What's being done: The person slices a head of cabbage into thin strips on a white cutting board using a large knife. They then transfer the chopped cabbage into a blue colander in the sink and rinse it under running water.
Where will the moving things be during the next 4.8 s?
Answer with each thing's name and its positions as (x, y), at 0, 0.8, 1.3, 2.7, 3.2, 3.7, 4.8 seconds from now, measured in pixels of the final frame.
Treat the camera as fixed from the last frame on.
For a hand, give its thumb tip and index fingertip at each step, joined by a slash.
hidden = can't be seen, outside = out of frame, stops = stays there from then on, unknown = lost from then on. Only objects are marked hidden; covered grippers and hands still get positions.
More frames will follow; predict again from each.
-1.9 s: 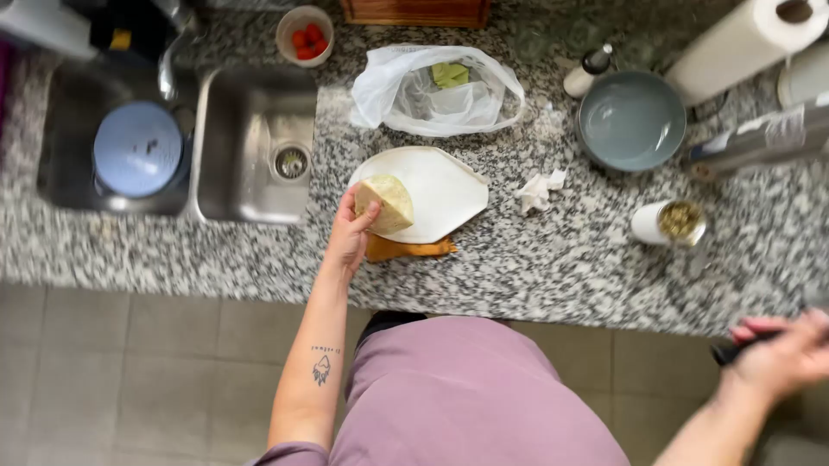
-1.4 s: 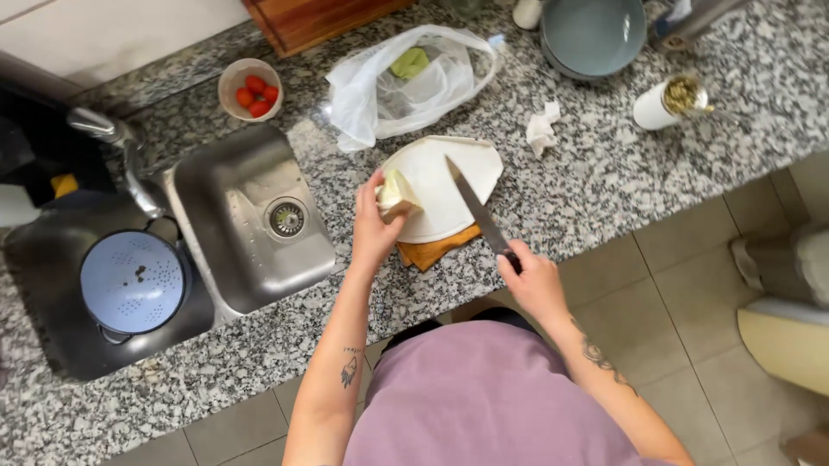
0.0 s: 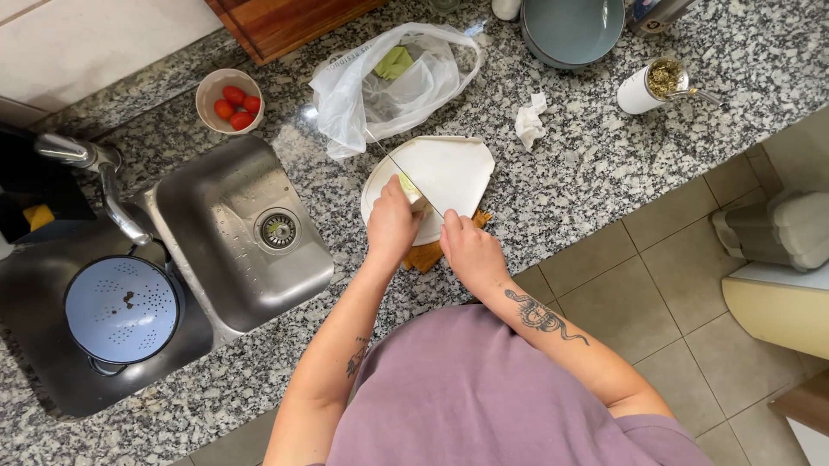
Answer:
large black-handled knife: (418, 190) (417, 176) (410, 176) (412, 178) (408, 174) (409, 178) (420, 191)

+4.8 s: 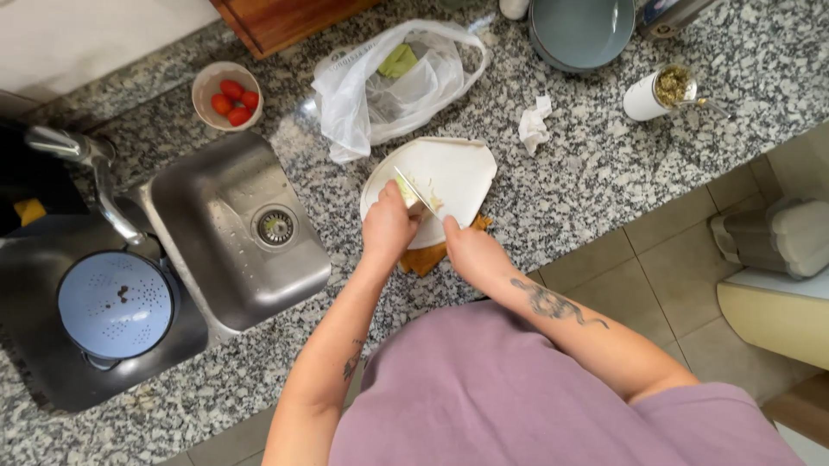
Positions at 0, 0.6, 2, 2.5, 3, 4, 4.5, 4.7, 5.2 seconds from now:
cabbage wedge: (407, 194) (407, 195) (402, 213) (412, 225) stops
large black-handled knife: (418, 195) (414, 190) (442, 196) (451, 202) (438, 214) (423, 197) (416, 195) (419, 199) (428, 208)
pile of cabbage shreds: (434, 201) (434, 201) (442, 176) (435, 182) stops
left hand: (419, 221)/(396, 195) (418, 218)/(395, 196) (414, 236)/(380, 203) (434, 252)/(392, 206) (438, 248)/(414, 213) (425, 247)/(407, 217) stops
right hand: (452, 242)/(454, 237) (445, 236)/(443, 222) (468, 241)/(475, 237) (477, 253)/(484, 246) (461, 260)/(466, 250) (452, 248)/(457, 238) (447, 245)/(449, 236) (451, 252)/(455, 243) (457, 258)/(461, 248)

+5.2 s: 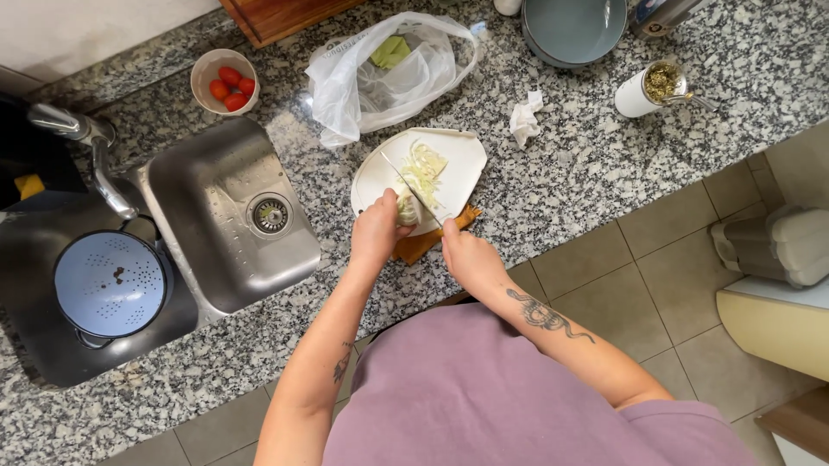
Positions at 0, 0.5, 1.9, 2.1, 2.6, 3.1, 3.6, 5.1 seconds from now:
large black-handled knife: (416, 193) (410, 186) (416, 197) (412, 194) (419, 186) (395, 193) (390, 193) (428, 175)
pile of cabbage shreds: (424, 170) (424, 170) (424, 170) (428, 174) (436, 169) stops
right hand: (443, 243)/(448, 234) (440, 238)/(443, 228) (442, 237)/(442, 231) (444, 237)/(443, 226) (448, 231)/(452, 230) (435, 233)/(441, 228) (437, 232)/(437, 226) (453, 218)/(456, 215)

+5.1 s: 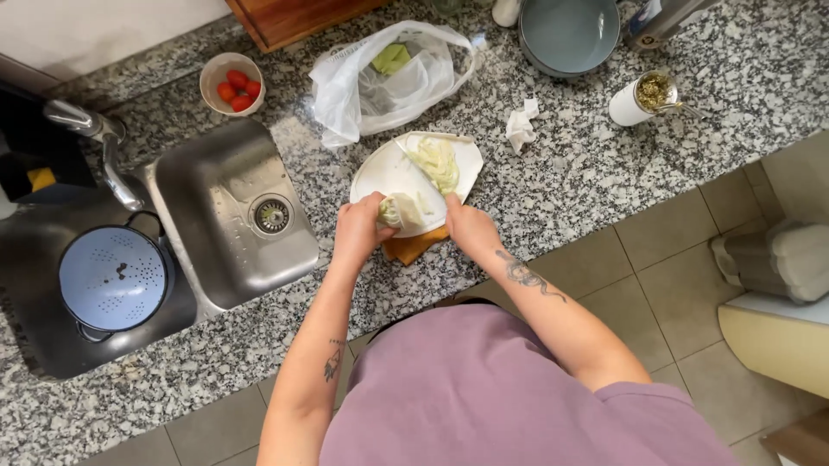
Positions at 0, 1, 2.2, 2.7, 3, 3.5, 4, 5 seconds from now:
cabbage wedge: (399, 211) (327, 170) (333, 149) stops
large black-handled knife: (425, 173) (506, 175) (571, 158) stops
white cutting board: (417, 183) (417, 183) (438, 179) (678, 258) (779, 322) (807, 331) outside (798, 279)
pile of cabbage shreds: (437, 164) (441, 167) (458, 154) (720, 242) (824, 311) outside outside outside
left hand: (393, 235)/(385, 207) (340, 179)/(302, 152) (379, 218)/(375, 209) (644, 295)/(642, 265) (765, 360)/(759, 329) (772, 224)/(754, 215) (820, 180)/(807, 176) (790, 182)/(770, 184)
right hand: (448, 215)/(452, 212) (523, 225)/(537, 195) (519, 211)/(517, 204) (652, 337)/(661, 318) (770, 375)/(765, 368) (805, 363)/(807, 362) outside (824, 296)/(825, 300)

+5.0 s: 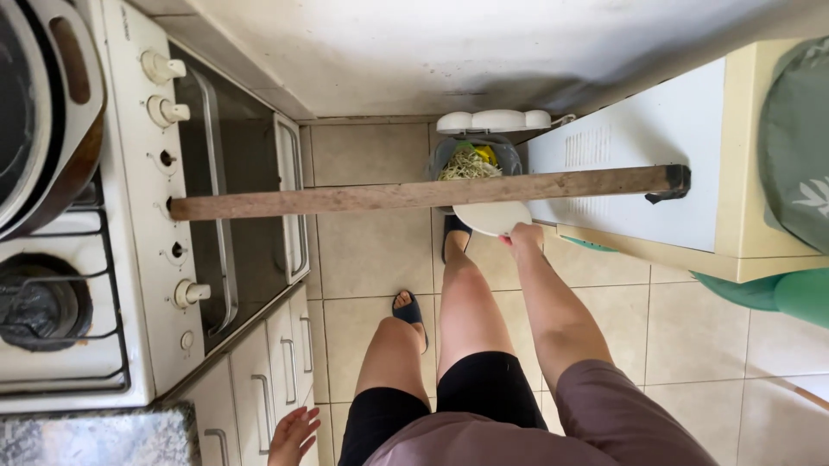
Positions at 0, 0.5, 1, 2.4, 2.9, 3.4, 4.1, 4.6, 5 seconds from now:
white cutting board: (492, 214) (481, 211) (375, 360) outside outside outside stops
left hand: (305, 414)/(307, 411) (312, 427)/(314, 417) outside outside outside outside outside outside outside
right hand: (514, 229)/(521, 220) (512, 234)/(512, 231) (438, 381)/(432, 363) outside outside outside outside outside outside

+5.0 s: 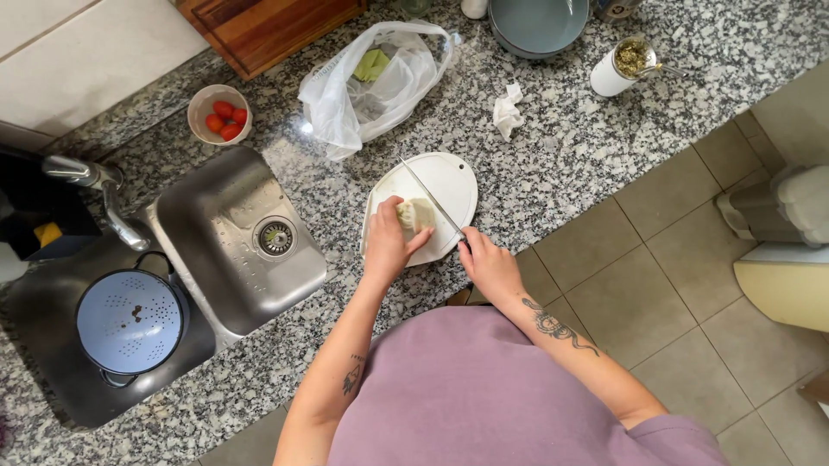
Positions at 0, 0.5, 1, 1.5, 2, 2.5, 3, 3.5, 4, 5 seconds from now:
large black-handled knife: (438, 205) (438, 210) (430, 214) (417, 200) (427, 202) (411, 196) (416, 201) (424, 204) (412, 197) (423, 185)
right hand: (462, 246)/(463, 233) (468, 254)/(468, 242) (461, 254)/(466, 250) (447, 235)/(449, 236) (456, 241)/(461, 238) (443, 235)/(447, 236) (449, 239)/(449, 235) (453, 240)/(458, 236) (442, 231)/(444, 227) (460, 217)/(461, 214)

